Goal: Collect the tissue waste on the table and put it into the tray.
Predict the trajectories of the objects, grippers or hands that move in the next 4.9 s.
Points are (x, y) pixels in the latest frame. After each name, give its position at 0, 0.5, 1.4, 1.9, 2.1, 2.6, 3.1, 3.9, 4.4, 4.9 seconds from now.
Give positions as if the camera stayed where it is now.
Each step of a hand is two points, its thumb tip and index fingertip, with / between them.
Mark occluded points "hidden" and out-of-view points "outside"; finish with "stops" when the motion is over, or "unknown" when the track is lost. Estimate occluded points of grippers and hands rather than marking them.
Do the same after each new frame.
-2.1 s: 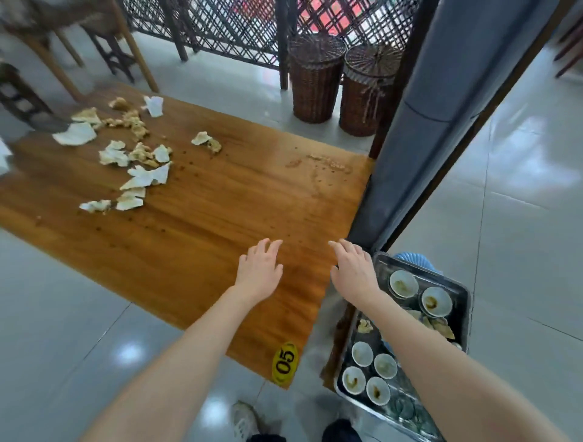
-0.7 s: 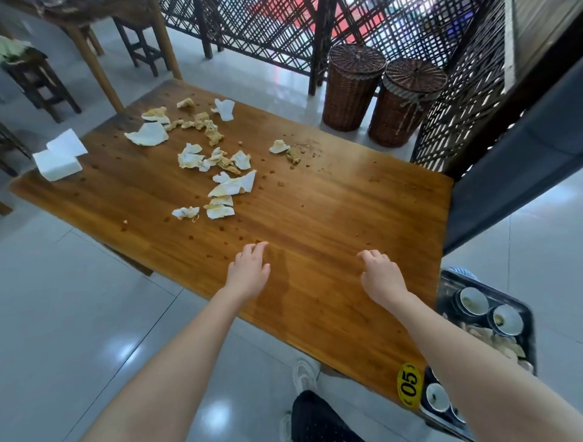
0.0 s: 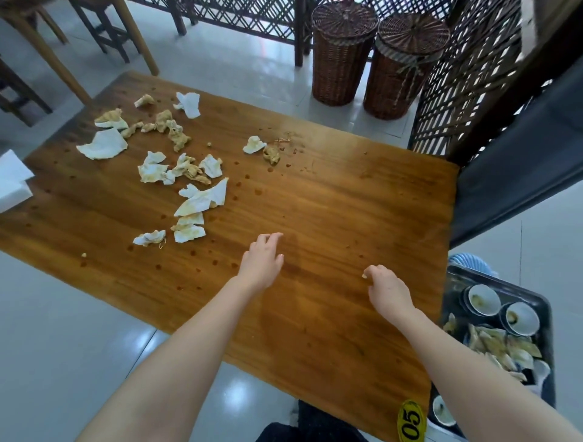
bunch of stained white tissues: (197, 210) (197, 210) (197, 210) (197, 210) (197, 210) (197, 210) (207, 206) (183, 193) (138, 182) (99, 196)
left hand: (281, 249)/(279, 228) (272, 239)/(268, 221) (245, 219)/(247, 204) (239, 220)/(240, 204) (225, 221)/(226, 205) (180, 228)/(181, 204) (194, 234)/(205, 205) (165, 203)/(175, 187) (122, 195)/(126, 179) (89, 209)/(89, 196)
right hand: (375, 283)/(364, 272) (363, 271)/(355, 267) (351, 269)/(348, 262) (325, 253)/(319, 248) (293, 236)/(286, 232) (234, 222)/(226, 218) (245, 230)/(238, 226) (236, 225)/(228, 220) (190, 222)/(182, 220) (162, 237)/(158, 232)

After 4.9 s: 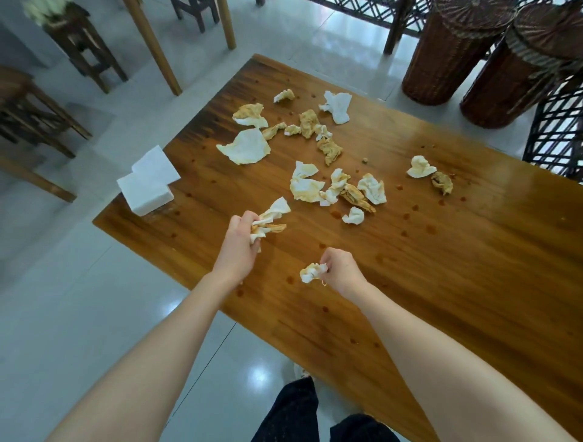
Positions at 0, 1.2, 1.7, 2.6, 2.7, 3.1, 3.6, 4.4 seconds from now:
bunch of stained white tissues: (269, 220) (287, 223) (288, 222) (300, 236) (301, 237) stops
small crumpled stained tissue: (313, 272) (330, 278) (328, 276) (327, 283) (326, 283) (322, 287) (324, 296) (326, 294)
left hand: (259, 235)/(262, 220) (275, 237)/(279, 220) (277, 238)/(281, 221) (288, 250)/(293, 233) (289, 251)/(294, 234) (286, 256)/(293, 237) stops
right hand: (324, 272)/(321, 266) (331, 286)/(329, 270) (342, 276)/(331, 273) (333, 285)/(326, 273) (333, 285)/(326, 274) (335, 291)/(328, 274) (339, 294)/(329, 279) (342, 294)/(326, 277)

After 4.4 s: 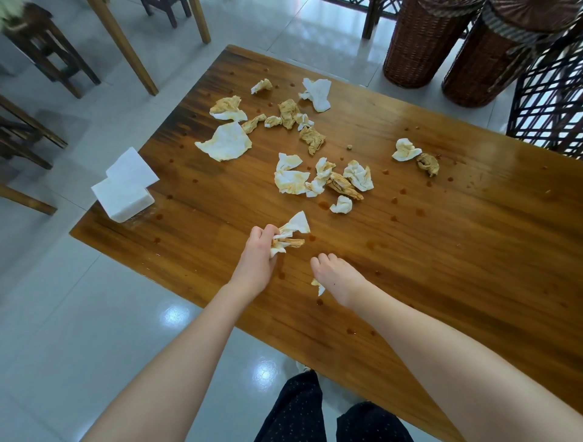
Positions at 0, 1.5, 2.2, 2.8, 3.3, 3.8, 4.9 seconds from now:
bunch of stained white tissues: (290, 234) (348, 230) (514, 303) outside outside outside outside
small crumpled stained tissue: (319, 287) (398, 282) outside outside outside outside hidden
left hand: (275, 252)/(281, 232) (339, 249)/(354, 229) (561, 360)/outside outside outside outside outside
right hand: (336, 285)/(318, 270) (408, 287)/(399, 269) outside outside outside outside outside

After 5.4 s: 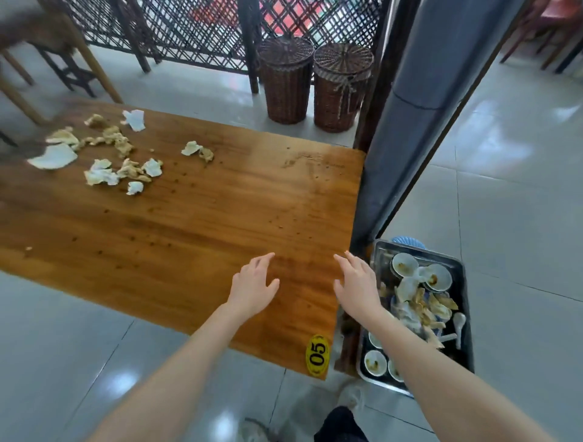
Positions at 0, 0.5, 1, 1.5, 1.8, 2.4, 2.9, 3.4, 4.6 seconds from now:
left hand: (279, 275)/(272, 249) (158, 295)/(149, 270) (94, 272)/(87, 253) (60, 233)/(57, 220) (38, 233)/(37, 221) (24, 241)/(40, 240) (28, 244)/(32, 241) (37, 243)/(37, 242) (55, 216)/(52, 215)
right hand: (338, 278)/(337, 251) (227, 282)/(229, 256) (180, 252)/(177, 229) (151, 212)/(148, 195) (137, 209)/(134, 193) (129, 216)/(132, 202) (128, 223)/(135, 209) (116, 223)/(122, 211) (131, 199)/(136, 189)

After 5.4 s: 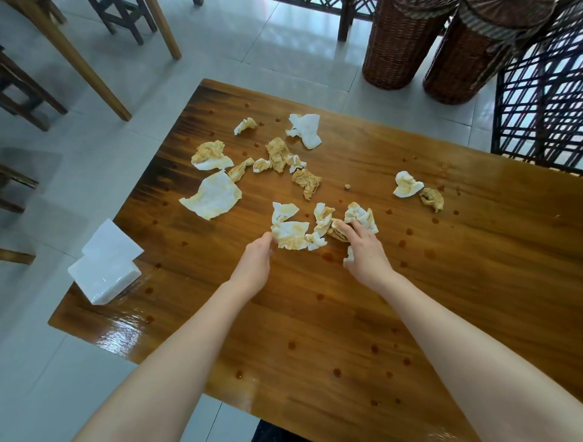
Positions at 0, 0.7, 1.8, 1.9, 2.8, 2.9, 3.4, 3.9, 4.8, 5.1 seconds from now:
crumpled yellow-stained white tissue: (289, 230) (293, 226) (292, 229) (292, 229) (291, 235) (289, 238) (306, 246) (389, 298) outside outside
twisted brown-soaked tissue: (339, 231) (348, 245) (347, 245) (348, 245) (350, 251) (350, 250) (368, 266) (455, 351) outside outside
left hand: (267, 249)/(275, 238) (301, 235)/(297, 222) (303, 248)/(288, 208) (303, 248)/(289, 205) (282, 236)/(288, 232) (279, 239)/(285, 234) (290, 250)/(301, 244) (376, 311)/(392, 310) outside outside
right hand: (346, 260)/(340, 220) (361, 255)/(347, 240) (358, 255)/(346, 238) (359, 254)/(346, 238) (362, 258)/(349, 243) (362, 258)/(350, 244) (380, 285)/(367, 267) (479, 389)/(467, 363) outside outside

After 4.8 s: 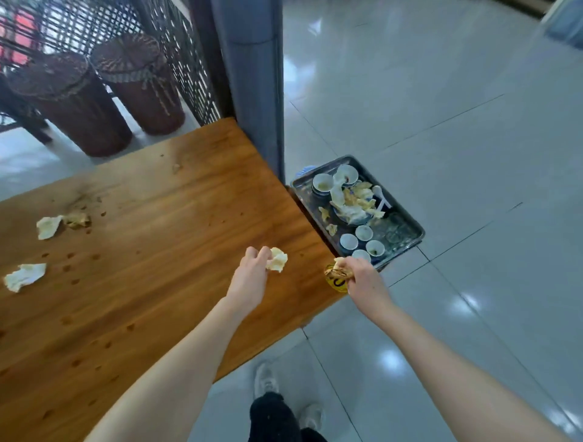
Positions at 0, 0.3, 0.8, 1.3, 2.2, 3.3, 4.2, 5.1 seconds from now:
crumpled yellow-stained white tissue: (276, 260) (304, 234) (325, 197) (335, 196) (346, 209) (346, 209) hidden hidden
twisted brown-soaked tissue: (338, 271) (361, 253) (374, 210) (369, 193) (357, 193) (357, 193) (357, 193) hidden
left hand: (263, 267)/(271, 255) (300, 230)/(305, 222) (326, 183)/(331, 174) (340, 174)/(342, 168) (350, 180)/(338, 165) (232, 256)/(221, 240) (80, 363)/(60, 350) outside
right hand: (356, 280)/(337, 266) (378, 254)/(363, 241) (385, 195)/(376, 189) (385, 178)/(373, 168) (379, 163)/(368, 152) (294, 211)/(275, 198) (180, 261)/(154, 253) (96, 238)/(78, 228)

